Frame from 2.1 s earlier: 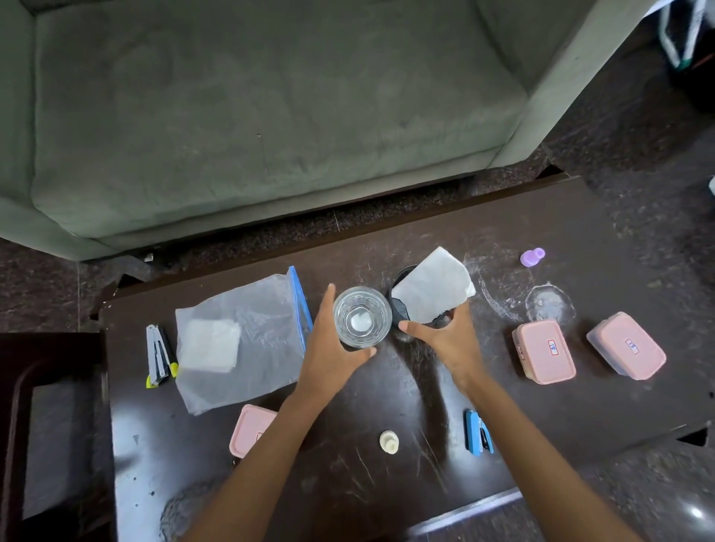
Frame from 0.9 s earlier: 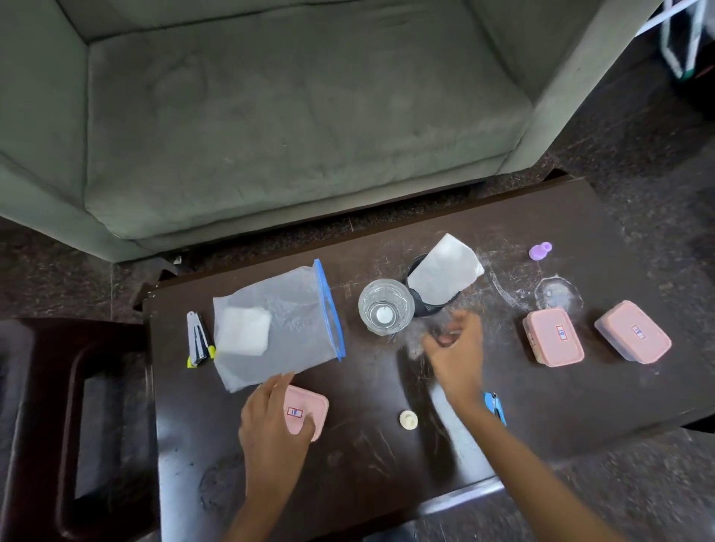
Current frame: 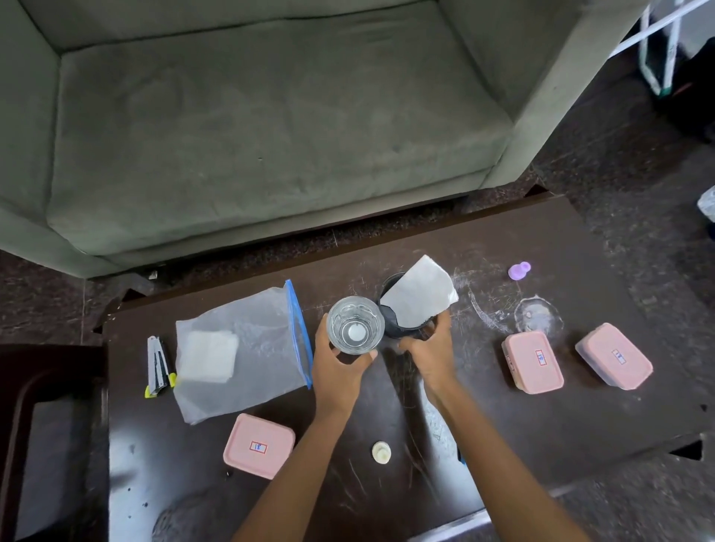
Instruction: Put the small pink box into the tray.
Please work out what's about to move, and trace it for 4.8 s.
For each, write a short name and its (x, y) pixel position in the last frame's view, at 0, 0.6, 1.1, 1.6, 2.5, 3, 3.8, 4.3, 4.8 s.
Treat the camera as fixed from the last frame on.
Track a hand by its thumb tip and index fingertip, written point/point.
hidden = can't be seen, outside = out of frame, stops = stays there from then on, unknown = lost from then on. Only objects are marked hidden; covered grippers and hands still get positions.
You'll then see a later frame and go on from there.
small pink lidded box: (259, 446) (263, 448) (311, 450) (316, 438) outside outside outside outside outside
small pink lidded box: (533, 361) (533, 361) (533, 361) (514, 362) outside outside outside outside outside
left hand: (377, 350)/(333, 314) (293, 473)/(269, 422) (340, 475)/(312, 410) (354, 464)/(313, 393) outside outside outside outside outside
right hand: (395, 349)/(420, 302) (409, 405)/(407, 373) (457, 405)/(477, 370) (498, 386)/(536, 354) outside outside outside outside outside

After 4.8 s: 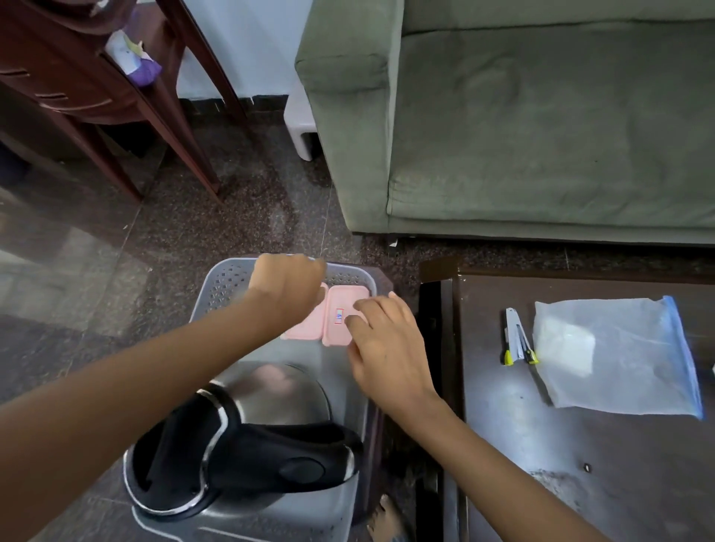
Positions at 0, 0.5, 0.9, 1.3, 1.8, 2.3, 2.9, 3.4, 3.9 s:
small pink lidded box: outside outside outside outside outside outside (543, 292) (244, 302) (256, 306)
left hand: (321, 281)/(314, 267) outside/(698, 329) outside outside outside outside (537, 343)/(493, 274) (263, 324)/(219, 305) (279, 322)/(234, 304)
right hand: (362, 341)/(356, 333) outside outside outside outside outside (611, 365)/(608, 304) (350, 358)/(331, 348) (341, 349)/(330, 344)

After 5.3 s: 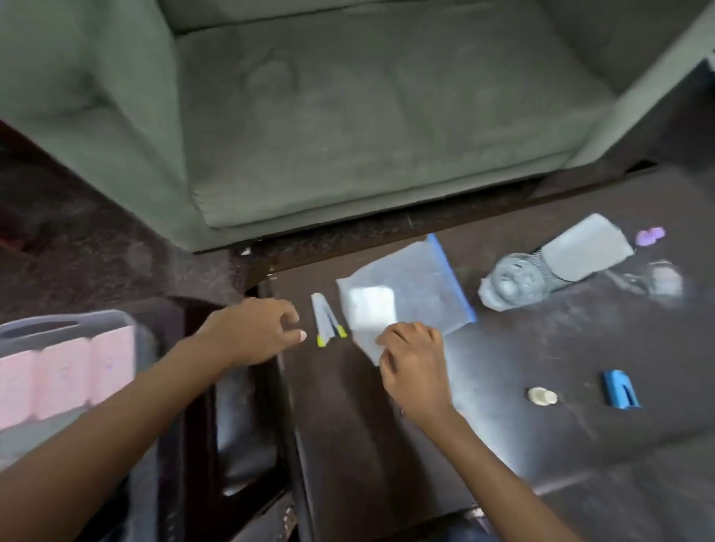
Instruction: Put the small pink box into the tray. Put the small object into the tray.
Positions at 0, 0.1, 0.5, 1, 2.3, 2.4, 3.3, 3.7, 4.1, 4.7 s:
small pink lidded box: (15, 389) (15, 389) (15, 389) (15, 389) (15, 389) (15, 389) (15, 389) (15, 389) (15, 389) outside
tiny cream bottle: (542, 396) (542, 396) (542, 396) (561, 379) (476, 226) (399, 223) outside outside outside outside
tiny purple bottle: (649, 236) (649, 236) (649, 236) (649, 236) (523, 214) (453, 219) outside outside outside outside
left hand: (307, 331)/(299, 323) (367, 326)/(361, 320) (553, 390)/(564, 367) (582, 382)/(576, 373) (488, 228)/(488, 216) (405, 228)/(408, 217) outside outside outside outside
right hand: (392, 354)/(381, 352) (444, 352)/(432, 352) (614, 342)/(595, 344) (639, 326)/(621, 330) (530, 214)/(527, 201) (459, 216)/(455, 198) outside outside outside outside

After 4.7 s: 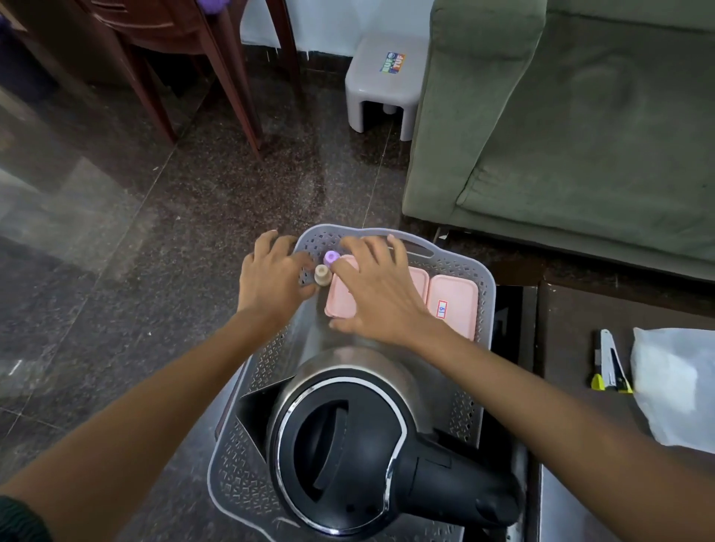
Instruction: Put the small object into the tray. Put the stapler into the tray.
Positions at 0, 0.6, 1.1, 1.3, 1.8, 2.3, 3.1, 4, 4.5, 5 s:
small blue stapler: outside outside outside outside outside outside outside (704, 465) (588, 367) (543, 363)
grey and yellow stapler: (610, 362) (610, 362) (610, 362) (610, 362) (610, 362) (610, 362) (610, 362) (620, 369) (560, 320) (489, 376)
left hand: (313, 285)/(307, 263) (337, 292)/(328, 246) (343, 311)/(353, 270) (341, 310)/(350, 268) (551, 309)/(544, 300) outside outside (618, 379)/(592, 357) (537, 318)/(511, 320) (465, 380)/(453, 360)
right hand: (338, 318)/(340, 270) (392, 327)/(391, 295) (446, 349)/(431, 316) (449, 338)/(430, 305) (581, 365)/(566, 356) outside outside (698, 473)/(706, 437) (580, 379)/(591, 337) (533, 372)/(548, 338)

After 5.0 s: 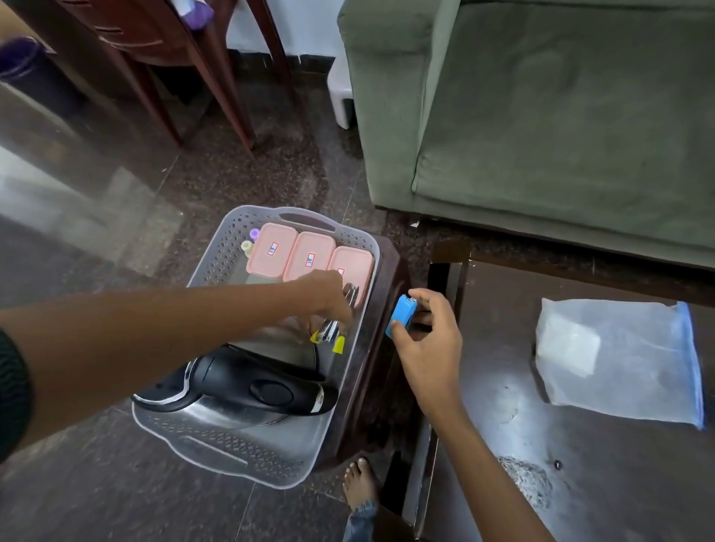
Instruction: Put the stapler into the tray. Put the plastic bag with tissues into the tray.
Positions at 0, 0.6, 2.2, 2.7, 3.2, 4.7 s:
small blue stapler: (401, 315) (408, 319) (313, 319) (324, 321) (318, 316) (318, 316)
grey and yellow stapler: (337, 320) (338, 346) (329, 351) stops
zip bag with tissues: (618, 359) (618, 359) (618, 359) (618, 359) (618, 359) (614, 376)
left hand: (344, 331)/(329, 313) (342, 344)/(337, 331) (293, 318)/(303, 319) unknown
right hand: (394, 323)/(406, 294) (400, 326)/(412, 297) (337, 331)/(332, 329) (348, 362)/(342, 356) (361, 353)/(349, 347) (674, 415)/(689, 421)

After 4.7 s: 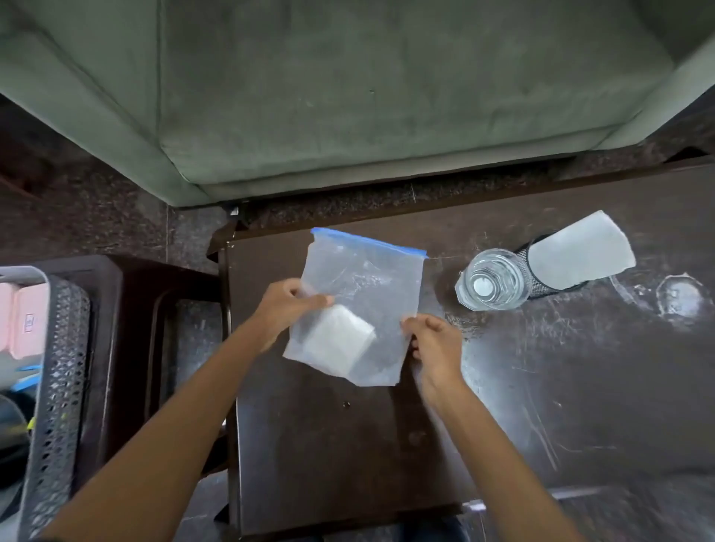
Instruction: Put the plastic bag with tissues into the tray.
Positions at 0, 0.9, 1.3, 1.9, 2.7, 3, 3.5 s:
zip bag with tissues: (357, 307) (347, 317) (347, 337) (333, 340) outside outside outside
left hand: (338, 299)/(321, 302) (303, 350)/(292, 296) (290, 316)/(293, 311) (271, 307)/(268, 318) outside outside outside
right hand: (402, 323)/(404, 325) (404, 333)/(390, 296) (397, 313)/(397, 310) (392, 302)/(396, 312) (2, 207)/(22, 215) outside outside

